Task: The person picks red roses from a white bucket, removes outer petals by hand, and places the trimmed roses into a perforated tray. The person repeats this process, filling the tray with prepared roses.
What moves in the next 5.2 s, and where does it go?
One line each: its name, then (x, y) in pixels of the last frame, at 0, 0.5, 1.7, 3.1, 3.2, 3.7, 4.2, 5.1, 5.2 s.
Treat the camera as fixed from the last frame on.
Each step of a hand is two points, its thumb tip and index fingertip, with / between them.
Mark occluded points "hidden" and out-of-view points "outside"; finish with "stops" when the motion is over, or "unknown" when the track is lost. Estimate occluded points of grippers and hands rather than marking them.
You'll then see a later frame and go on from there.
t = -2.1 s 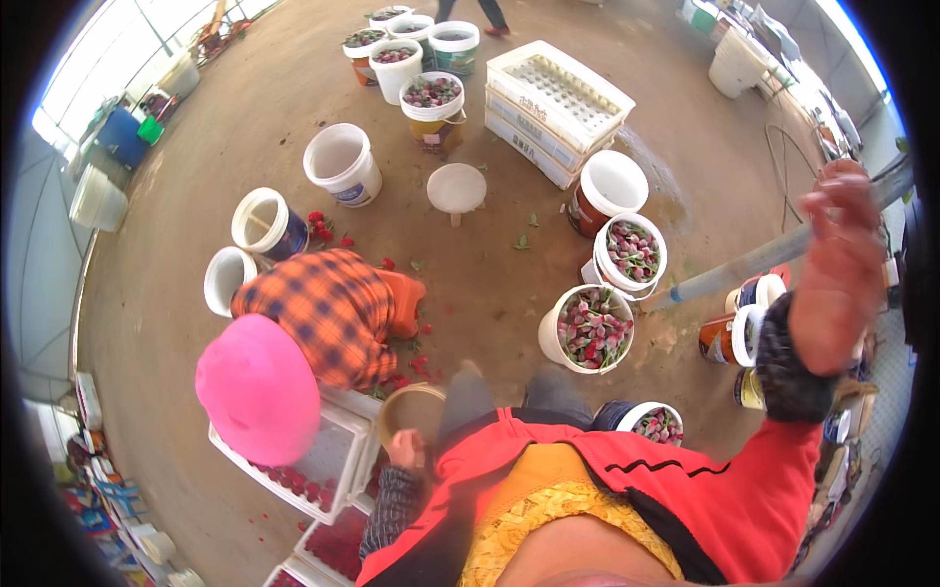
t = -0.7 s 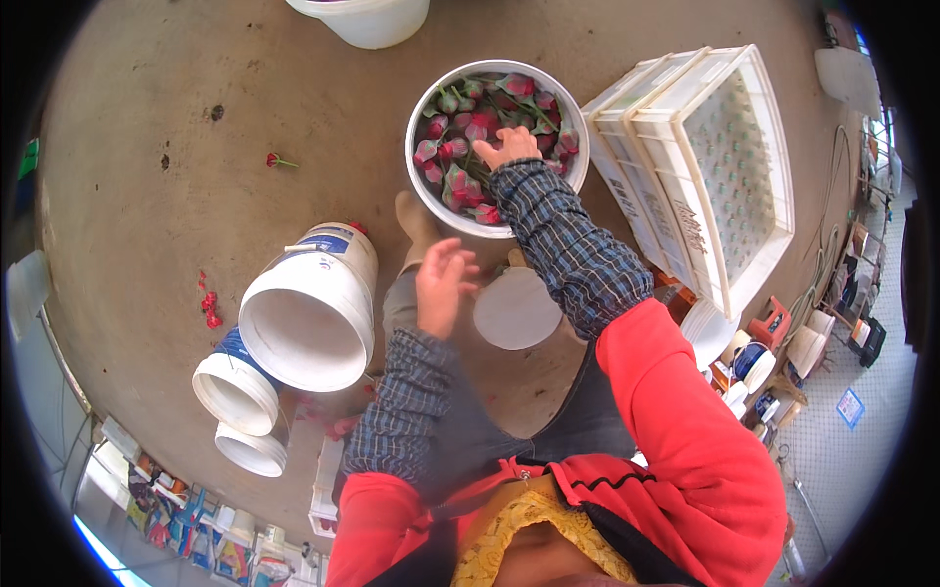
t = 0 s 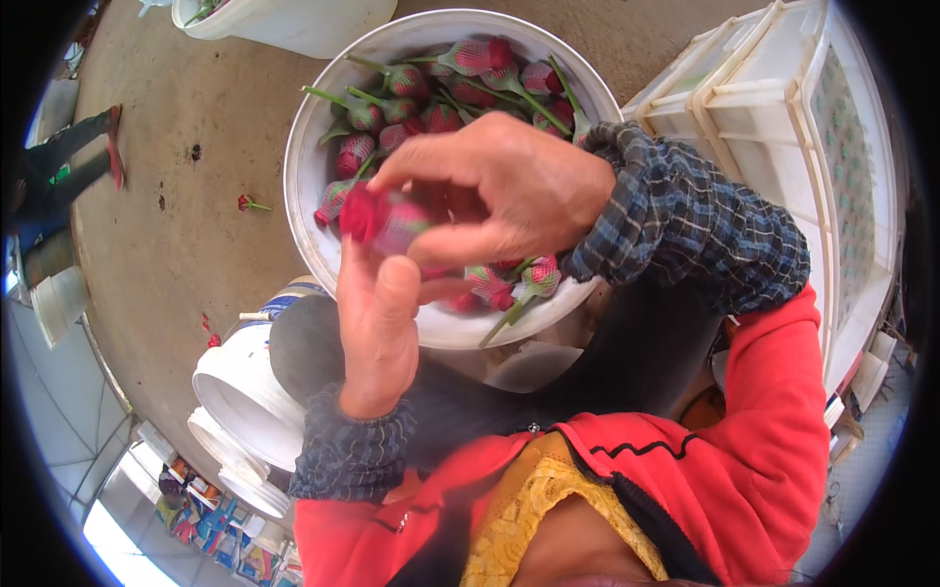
red rose: (379, 217) (530, 321) (544, 360) (585, 373) (583, 367) (516, 371) (521, 384) (567, 421) (566, 420)
red rose: hidden hidden hidden (548, 316) (543, 308) (493, 332) (504, 349) (600, 399) (601, 394)
red rose: hidden hidden hidden hidden hidden hidden (464, 86) (600, 341) (613, 349)
left hand: (373, 246)/(385, 181) (565, 311)/(563, 258) (550, 342)/(565, 280) (585, 327)/(601, 280) (574, 322)/(600, 287) (416, 316)/(519, 297) (463, 306)/(526, 304) (626, 380)/(636, 319) (630, 379)/(642, 316)
right hand: (429, 248)/(384, 187) (580, 322)/(584, 307) (570, 130)/(569, 118) (606, 311)/(606, 304) (621, 296)/(623, 288) (549, 88)/(552, 105) (471, 38)/(475, 36) (643, 332)/(652, 336) (655, 308)/(658, 316)

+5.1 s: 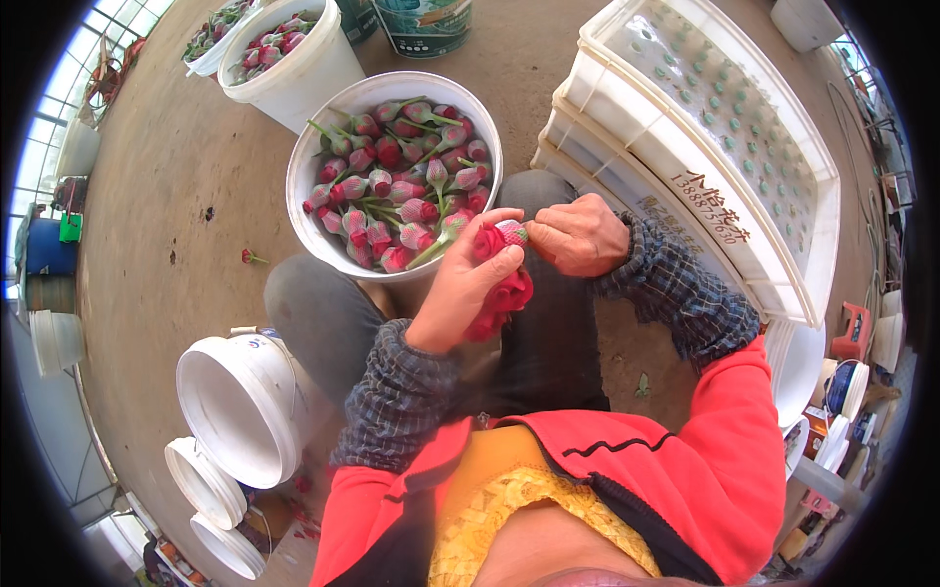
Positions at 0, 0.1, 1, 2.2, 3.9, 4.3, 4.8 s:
red rose: (486, 320) (485, 319) (407, 313) (402, 326) (566, 273) (704, 321) (732, 265)
red rose: (510, 291) (509, 285) (407, 274) (401, 293) (590, 239) (716, 311) (748, 240)
red rose: (495, 241) (500, 234) (379, 226) (367, 253) (595, 180) (737, 267) (761, 199)
red rose: hidden hidden hidden (426, 247) hidden (737, 322) (774, 245)
red rose: hidden hidden hidden hidden (719, 222) (800, 307) (847, 211)
left hand: (516, 250)/(516, 214) (513, 241)/(526, 218) (354, 248)/(392, 213) (342, 254)/(383, 214) (595, 166)/(648, 200) (754, 244)/(762, 284) (760, 176)/(780, 206)
right hand: (542, 243)/(546, 238) (551, 230)/(551, 229) (425, 110)/(432, 101) (405, 112)/(410, 108) (807, 361)/(809, 364) (810, 357)/(822, 345) (838, 214)/(833, 193)

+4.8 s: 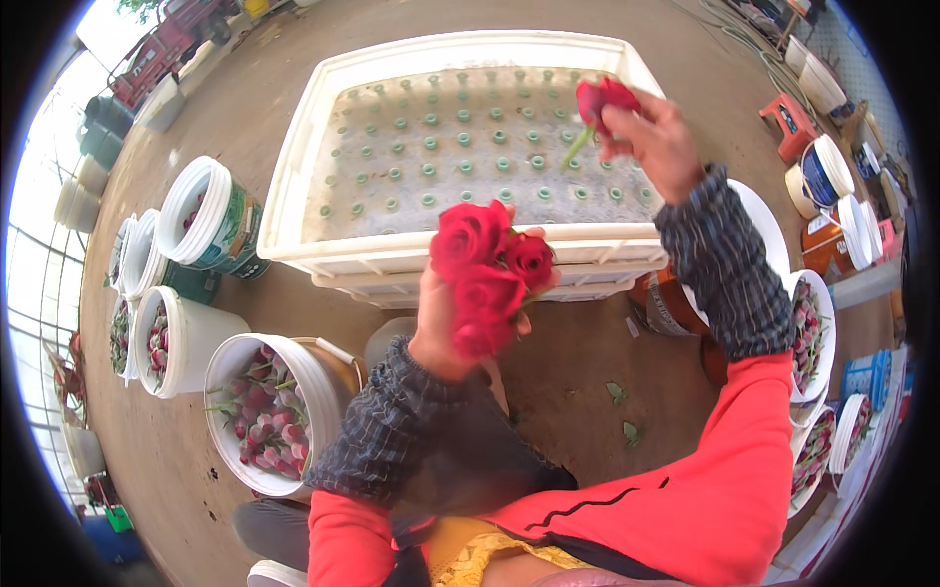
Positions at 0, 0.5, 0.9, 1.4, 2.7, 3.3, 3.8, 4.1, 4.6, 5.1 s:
red rose: (482, 338) (418, 161) (487, 133) (479, 131) (486, 134) (487, 141) stops
red rose: (488, 293) (418, 135) (496, 123) (489, 117) (510, 129) (513, 134) (514, 132) (513, 132) (504, 123) (515, 90)
red rose: (470, 238) (396, 82) (479, 78) (468, 82) (487, 87) (538, 48) (569, 55) (571, 53) (555, 57) (537, 63)
red rose: (530, 260) (454, 93) (522, 99) (510, 93) (589, 66) hidden hidden hidden (583, 65) (583, 65)
red rose: (604, 103) (635, 55) (618, 56) (599, 66) stops
left hand: (443, 224)/(510, 208) (384, 100)/(444, 81) (461, 83)/(510, 86) (455, 85)/(499, 89) (462, 84)/(505, 98) (464, 88)/(503, 112) (472, 93)/(504, 111) (470, 95)/(506, 110) (468, 93)/(504, 109) (473, 90)/(491, 112)
right hand: (600, 117)/(584, 97) (627, 56)/(636, 52) (611, 58)/(619, 50) (516, 108)/(492, 85) (586, 48)/(599, 41) (546, 50)/(540, 51) (566, 49)/(576, 48) (568, 43)/(580, 45) (525, 71)/(527, 57) (518, 88)/(512, 79)

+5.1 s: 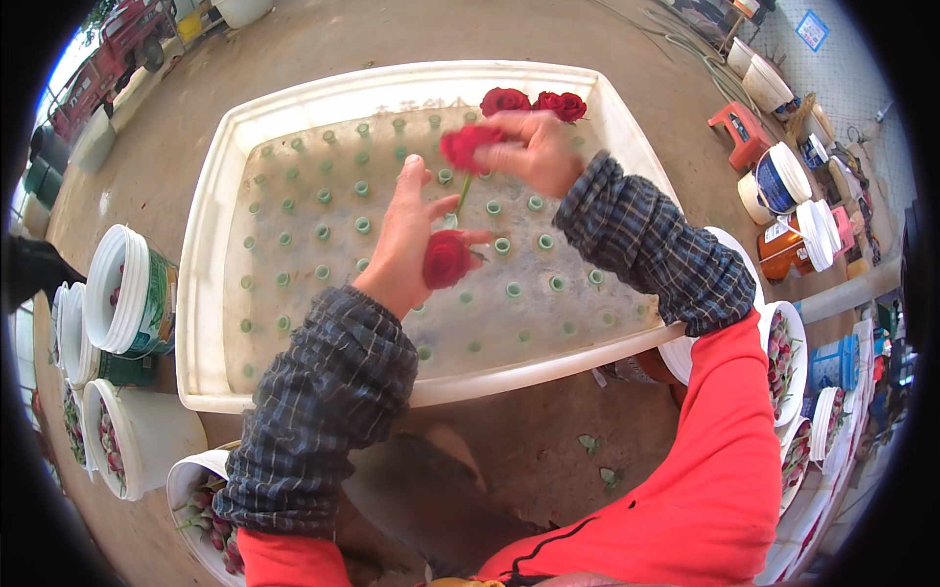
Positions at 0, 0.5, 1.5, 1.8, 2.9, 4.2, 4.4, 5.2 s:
red rose: (446, 260) (442, 242) (446, 80) (445, 82) (432, 112) stops
red rose: (470, 148) (491, 88) (464, 112) stops
left hand: (416, 161)/(439, 181) (398, 159)/(415, 174) (364, 154)/(380, 166) (369, 154)/(386, 165) (379, 154)/(396, 163) (368, 151)/(380, 149) (368, 244)/(385, 221) outside
right hand: (478, 153)/(467, 136) (487, 95)/(498, 78) (439, 85)/(451, 70) (439, 87)/(452, 69) (479, 115)/(477, 99) (524, 69)/(534, 63) (550, 67)/(547, 66) (234, 518)/(238, 500)

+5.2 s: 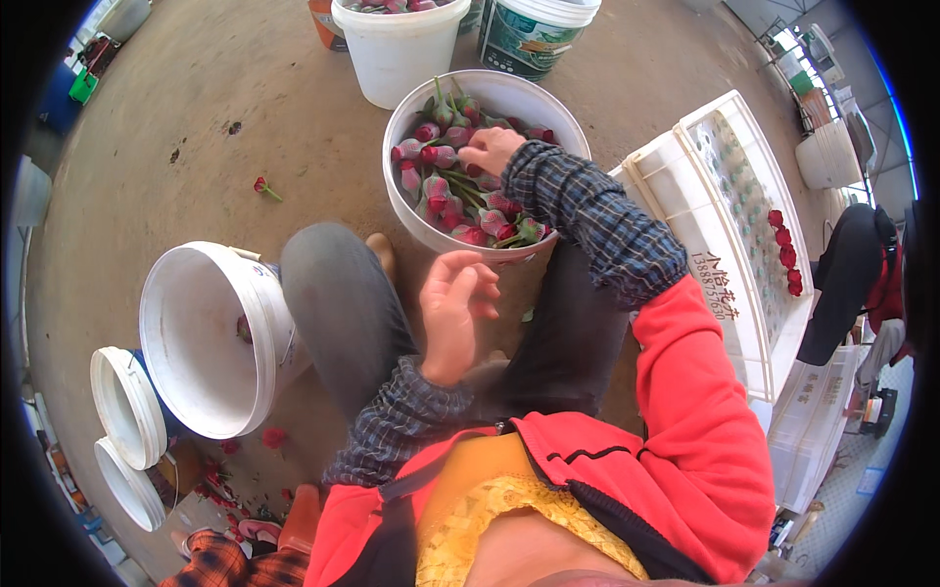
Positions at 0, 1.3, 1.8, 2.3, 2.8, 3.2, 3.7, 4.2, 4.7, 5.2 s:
red rose: hidden (590, 213) (534, 212) (505, 218) (507, 250) (557, 262) (563, 267) (528, 270) (511, 276) (506, 276)
red rose: hidden hidden hidden hidden (541, 141) (564, 218) (562, 230) (511, 241) (495, 250) (491, 250)
left hand: (469, 268)/(476, 259) (590, 212)/(591, 197) (565, 210)/(561, 202) (509, 214)/(517, 206) (495, 214)/(524, 217) (541, 200)/(583, 221) (554, 211)/(589, 212) (490, 213)/(532, 218) (482, 223)/(501, 231) (479, 229)/(493, 230)
right hand: (467, 152)/(477, 153) (604, 241)/(607, 224) (615, 240)/(621, 238) (524, 168)/(531, 160) (538, 146)/(545, 139) (585, 241)/(580, 220) (601, 250)/(610, 245) (496, 140)/(500, 133) (465, 143)/(474, 150) (455, 164)/(456, 159)

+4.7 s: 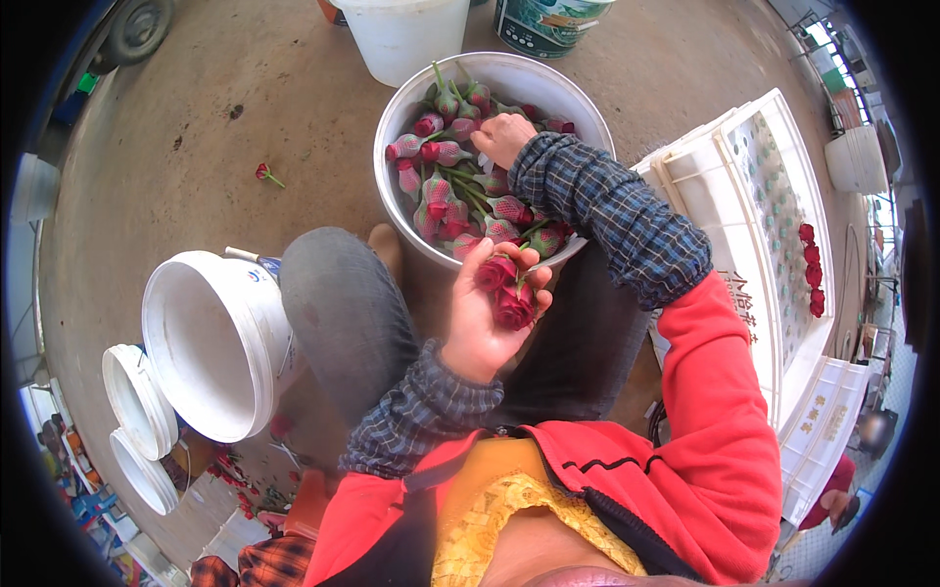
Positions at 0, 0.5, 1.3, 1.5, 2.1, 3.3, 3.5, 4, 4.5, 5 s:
red rose: (513, 305) (509, 301) (553, 306) (548, 307) (514, 301) (548, 304) (555, 314) (577, 309) (546, 310) (534, 308)
red rose: (496, 274) (493, 271) (554, 280) (545, 278) (489, 277) (523, 286) (533, 290) (557, 289) (529, 284) (511, 288)
red rose: hidden hidden (573, 249) (556, 241) (492, 237) (538, 259) (545, 266) (573, 255) (544, 239) (528, 249)
red rose: hidden hidden hidden hidden hidden (577, 223) (588, 245) (618, 256) (582, 251) (563, 269)
left hand: (484, 242)/(504, 253) (481, 245)/(496, 248) (552, 249)/(591, 229) (536, 242)/(584, 222) (469, 241)/(503, 210) (499, 245)/(553, 206) (518, 241)/(581, 212) (556, 234)/(599, 227) (521, 228)/(584, 219) (499, 235)/(549, 222)
right hand: (474, 134)/(484, 140) (463, 156)/(464, 150) (613, 253)/(597, 241) (630, 230)/(633, 229) (462, 90)/(471, 78) (609, 253)/(600, 235) (616, 264)/(611, 247) (654, 235)/(654, 236) (574, 108)/(576, 112) (473, 120)/(476, 113)

